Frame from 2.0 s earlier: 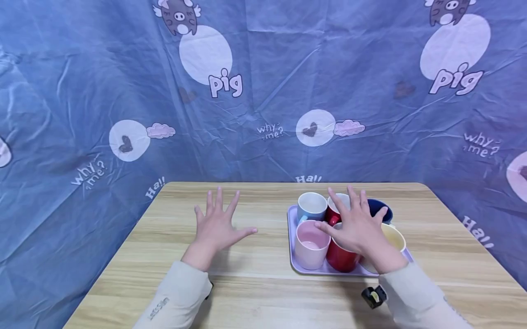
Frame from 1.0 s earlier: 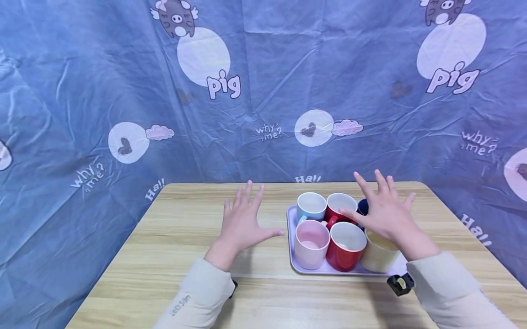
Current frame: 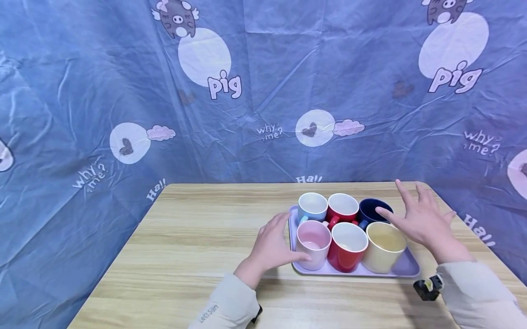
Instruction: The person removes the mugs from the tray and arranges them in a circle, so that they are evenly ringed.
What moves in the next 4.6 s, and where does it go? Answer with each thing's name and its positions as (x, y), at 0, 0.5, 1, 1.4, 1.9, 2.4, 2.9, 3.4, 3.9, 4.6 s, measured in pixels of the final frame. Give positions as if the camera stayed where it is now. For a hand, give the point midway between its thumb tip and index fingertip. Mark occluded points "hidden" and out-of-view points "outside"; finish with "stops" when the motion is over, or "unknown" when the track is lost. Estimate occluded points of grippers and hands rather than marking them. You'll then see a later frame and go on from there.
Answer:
pink mug: (313, 244) (313, 244) (314, 244) (314, 243) (314, 243) (314, 243) (314, 235) (317, 211) (295, 175) (257, 182)
left hand: (307, 234) (313, 241) (316, 242) (318, 243) (319, 243) (318, 242) (317, 233) (321, 210) (296, 174) (259, 179)
right hand: (397, 194) (416, 200) (426, 213) (423, 231) (417, 242) (415, 245) stops

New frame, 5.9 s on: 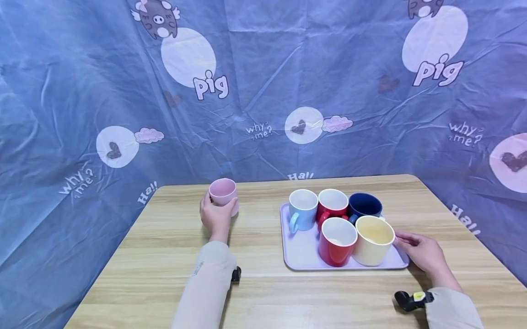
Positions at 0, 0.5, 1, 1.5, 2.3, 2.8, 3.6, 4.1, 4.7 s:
left hand: (226, 195) (226, 200) (225, 204) (225, 203) (233, 205) (265, 205) (325, 229) (340, 239) (344, 241)

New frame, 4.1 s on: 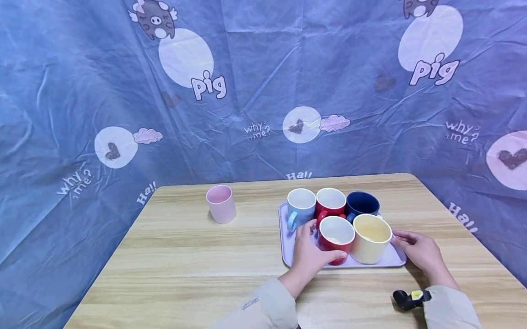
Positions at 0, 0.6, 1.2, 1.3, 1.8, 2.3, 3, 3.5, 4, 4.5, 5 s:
red mug with white interior: (336, 240) (336, 241) (335, 236) (335, 235) (334, 224) (323, 202) (280, 203) (256, 214) (234, 230) (212, 236) (194, 231)
left hand: (338, 237) (342, 239) (341, 236) (341, 235) (341, 223) (328, 203) (283, 200) (257, 213) (233, 227) (210, 234) (191, 230)

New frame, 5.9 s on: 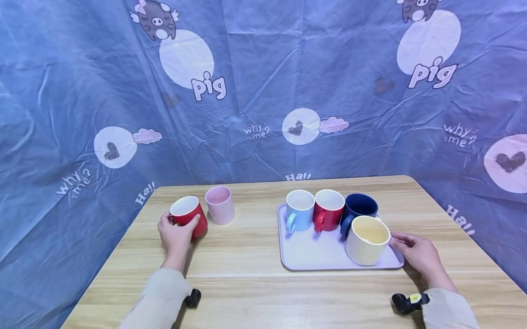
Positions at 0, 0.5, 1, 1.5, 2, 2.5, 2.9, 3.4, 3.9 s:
left hand: (186, 215) (189, 213) (192, 213) (196, 213) (194, 214) (200, 216) (229, 216) (278, 216) (322, 221)

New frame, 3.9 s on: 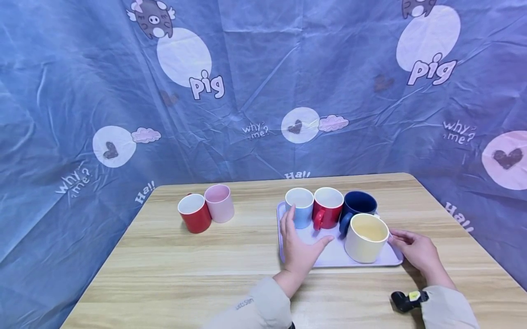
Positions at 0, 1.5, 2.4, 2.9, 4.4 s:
pale yellow mug: (366, 238) (367, 238) (368, 234) (363, 216) (261, 192)
left hand: (319, 221) (376, 234) (380, 230) (373, 210) (266, 188)

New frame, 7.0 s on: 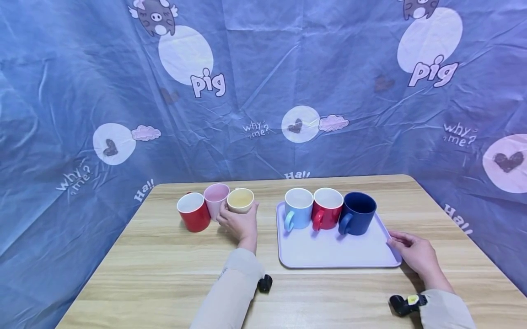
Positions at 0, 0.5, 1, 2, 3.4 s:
left hand: (245, 202) (247, 202) (268, 202) (296, 219) (292, 221)

